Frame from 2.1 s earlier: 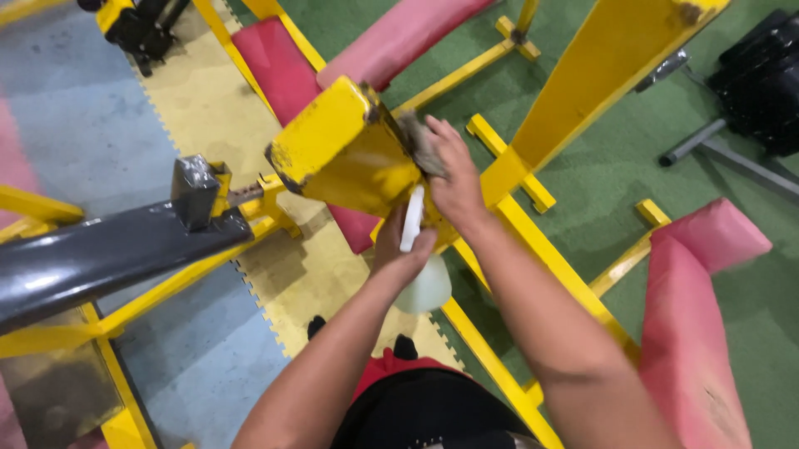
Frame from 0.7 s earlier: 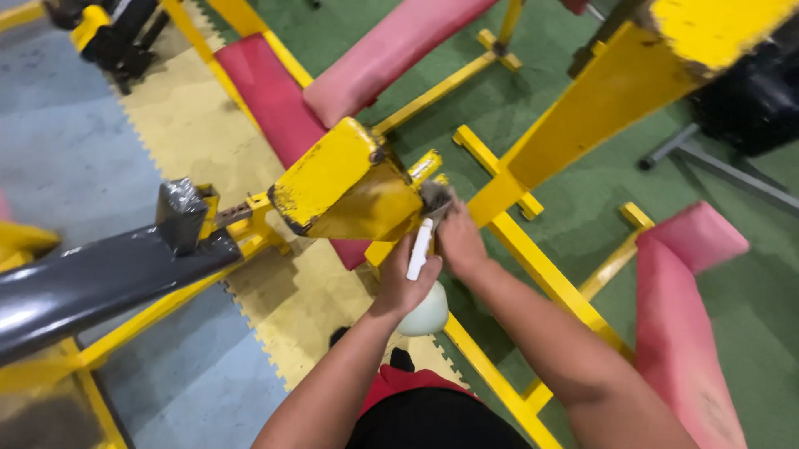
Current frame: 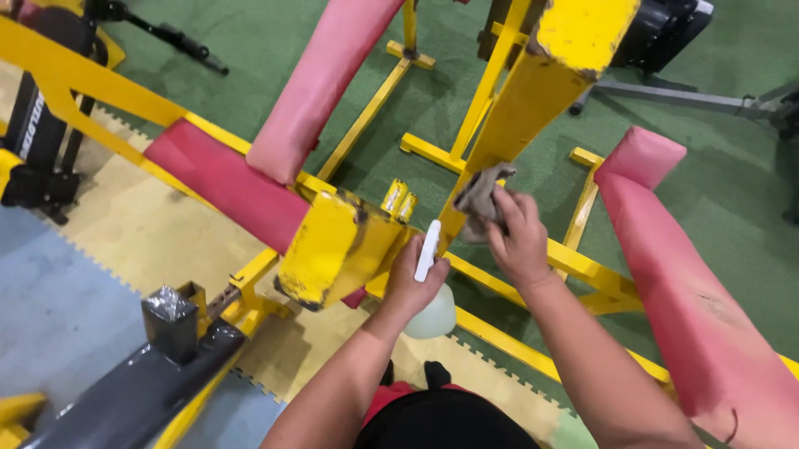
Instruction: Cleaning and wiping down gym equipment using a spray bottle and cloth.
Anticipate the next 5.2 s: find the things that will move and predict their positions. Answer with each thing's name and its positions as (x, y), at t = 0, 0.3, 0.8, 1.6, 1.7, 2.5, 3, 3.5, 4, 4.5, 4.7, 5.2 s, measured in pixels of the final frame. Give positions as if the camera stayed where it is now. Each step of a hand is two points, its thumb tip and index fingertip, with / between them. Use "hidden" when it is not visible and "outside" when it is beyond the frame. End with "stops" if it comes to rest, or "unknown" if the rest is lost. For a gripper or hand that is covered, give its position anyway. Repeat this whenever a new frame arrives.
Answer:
translucent spray bottle with white trigger head: (429, 289) (413, 285) (401, 284) (428, 284) (435, 277) (480, 289) (525, 270) (566, 241) (573, 230) (573, 227) (574, 222) (568, 227)
gray cleaning cloth: (482, 197) (460, 194) (458, 184) (504, 109) (481, 150) (482, 175) (587, 132) (538, 81) (542, 127) (543, 125) (540, 142) (512, 172)
left hand: (445, 260)/(433, 243) (430, 258)/(423, 241) (421, 262)/(418, 239) (446, 257)/(442, 230) (452, 253)/(445, 227) (492, 258)/(475, 232) (537, 240)/(525, 204) (590, 197)/(596, 163) (587, 207)/(620, 150) (582, 204)/(613, 150) (575, 205)/(604, 150) (569, 203)/(598, 157)
right hand: (487, 221)/(498, 187) (455, 221)/(453, 203) (458, 209)/(449, 192) (507, 149)/(487, 111) (485, 175)/(472, 147) (485, 193)/(471, 175) (616, 141)/(606, 113) (515, 141)/(544, 87) (513, 171)/(527, 130) (516, 170)/(532, 124) (520, 171)/(535, 125) (501, 174)/(510, 147)

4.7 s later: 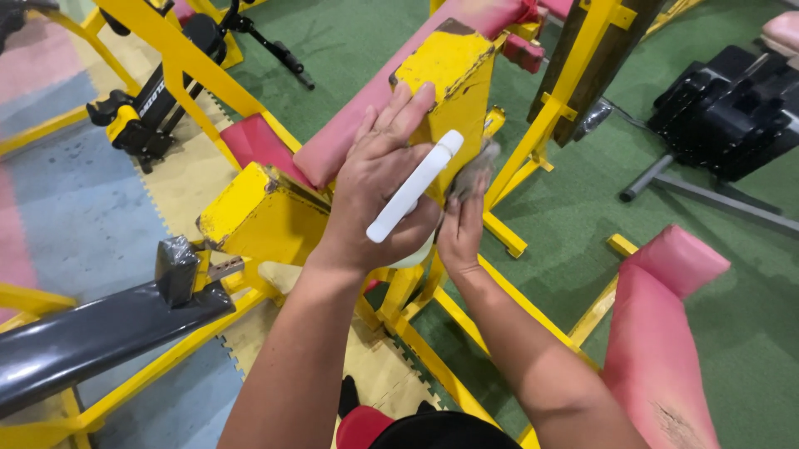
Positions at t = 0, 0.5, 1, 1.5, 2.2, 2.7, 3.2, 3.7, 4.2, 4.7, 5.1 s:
translucent spray bottle with white trigger head: (412, 210) (407, 212) (376, 214) (363, 255) (366, 243) (372, 252) (344, 280) (424, 331) (527, 388) (559, 388) (551, 382)
gray cleaning cloth: (474, 171) (471, 203) (485, 129) (466, 197) (455, 126) (457, 152) (426, 209) (615, 414) (601, 374) outside (613, 407)
left hand: (419, 197)/(441, 153) (415, 195)/(436, 158) (391, 202)/(405, 167) (382, 235)/(393, 206) (381, 229)/(392, 204) (385, 231)/(390, 210) (369, 268)/(383, 254) (440, 340)/(468, 321) (541, 395)/(569, 375) (565, 402)/(590, 374) (564, 394)/(588, 368)
right hand: (452, 191)/(474, 156) (457, 202)/(476, 181) (451, 173)/(465, 145) (472, 191)/(462, 184) (417, 172)/(429, 139) (415, 189)/(428, 169) (410, 240)/(419, 233) (605, 435)/(602, 425) (572, 384)/(577, 367) outside (574, 417)/(590, 395)

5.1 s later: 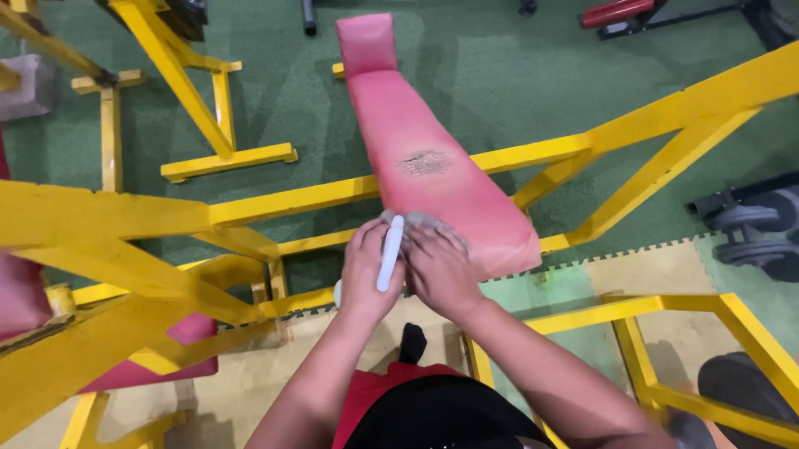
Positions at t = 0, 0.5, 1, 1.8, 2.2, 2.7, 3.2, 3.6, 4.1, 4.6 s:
translucent spray bottle with white trigger head: (381, 262) (382, 280) (343, 293) (358, 279) (391, 246) (380, 229) (379, 225) (370, 225) (378, 215) (381, 219)
gray cleaning cloth: (427, 228) (426, 242) (491, 208) (454, 211) (432, 209) (426, 238) (436, 254) (394, 177) (499, 266) (420, 188)
left hand: (395, 258)/(390, 224) (390, 283)/(385, 245) (353, 300)/(348, 259) (365, 278)/(358, 240) (403, 245)/(391, 211) (388, 229)/(372, 201) (385, 225)/(372, 197) (381, 225)/(373, 197) (396, 209)/(391, 182) (399, 221)/(391, 192)
right hand: (417, 261)/(410, 237) (431, 280)/(419, 263) (481, 240)/(479, 233) (465, 221)/(455, 209) (439, 212)/(424, 204) (429, 241)/(421, 241) (442, 260)/(425, 250) (397, 189)/(391, 190) (517, 281)/(489, 255) (413, 208)/(408, 192)

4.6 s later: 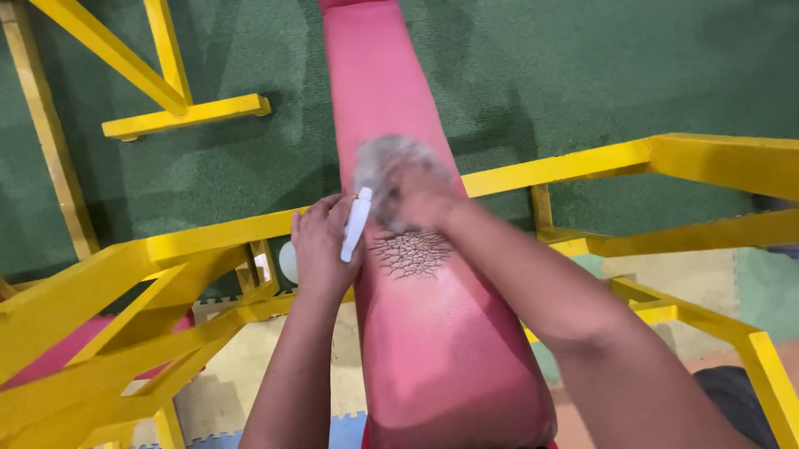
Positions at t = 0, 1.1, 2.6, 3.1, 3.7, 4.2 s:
translucent spray bottle with white trigger head: (337, 237) (349, 248) (274, 255) (255, 259) (198, 291) (223, 288)
gray cleaning cloth: (397, 175) (392, 144) (389, 171) (384, 169) (186, 199) (318, 178)
left hand: (360, 239)/(352, 200) (357, 249)/(343, 214) (286, 256)/(282, 224) (266, 260)/(260, 228) (203, 282)/(181, 264) (226, 280)/(206, 261)
right hand: (384, 206)/(382, 175) (379, 166)/(376, 156) (393, 183)/(400, 160) (383, 188)/(390, 167) (213, 231)/(173, 213) (306, 202)/(306, 185)

